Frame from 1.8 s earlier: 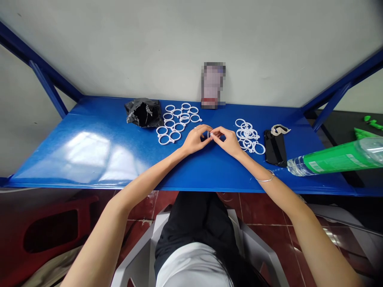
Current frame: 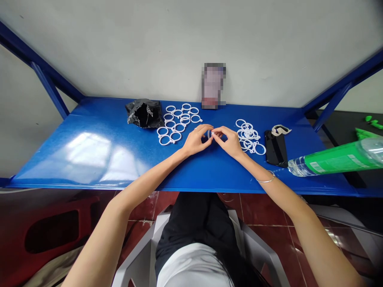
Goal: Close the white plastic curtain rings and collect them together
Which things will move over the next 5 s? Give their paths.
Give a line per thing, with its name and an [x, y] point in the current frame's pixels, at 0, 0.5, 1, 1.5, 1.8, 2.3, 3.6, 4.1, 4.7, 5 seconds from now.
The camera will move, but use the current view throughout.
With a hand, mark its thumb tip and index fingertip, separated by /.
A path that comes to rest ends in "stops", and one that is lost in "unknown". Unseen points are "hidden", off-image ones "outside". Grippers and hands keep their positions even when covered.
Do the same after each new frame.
left hand: [212, 138]/[215, 131] [216, 139]/[216, 130] [218, 141]/[216, 131] [218, 141]/[216, 132] [218, 141]/[216, 132] [218, 140]/[216, 131] [211, 127]/[211, 133] stops
right hand: [213, 134]/[211, 134] [213, 134]/[211, 133] [212, 134]/[211, 135] [212, 134]/[212, 136] [212, 134]/[212, 137] [212, 134]/[211, 135] [216, 129]/[215, 128] stops

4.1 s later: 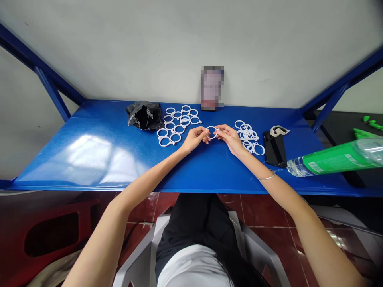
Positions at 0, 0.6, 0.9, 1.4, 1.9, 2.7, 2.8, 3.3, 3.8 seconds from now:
left hand: [211, 130]/[210, 135] [211, 129]/[210, 135] [211, 128]/[210, 134] [211, 130]/[210, 130] [211, 130]/[210, 128] [216, 139]/[212, 127] [215, 139]/[212, 127] [216, 137]/[211, 127] [213, 136]/[211, 125]

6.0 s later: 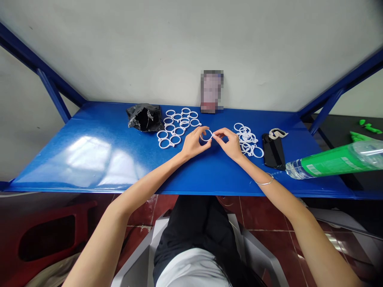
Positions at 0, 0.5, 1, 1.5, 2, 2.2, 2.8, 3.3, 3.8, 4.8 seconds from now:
left hand: [210, 139]/[209, 130] [212, 140]/[210, 130] [213, 140]/[211, 130] [213, 140]/[211, 131] [213, 140]/[209, 130] [213, 137]/[209, 133] [211, 135]/[212, 135] [212, 137]/[213, 136] [210, 132]/[210, 142] [213, 136]/[208, 145]
right hand: [213, 135]/[212, 136] [215, 134]/[214, 136] [216, 134]/[215, 136] [216, 134]/[215, 136] [214, 134]/[213, 135] [213, 135]/[212, 135] [213, 136]/[211, 133] [215, 134]/[212, 131] [216, 132]/[215, 128] [219, 129]/[212, 132]

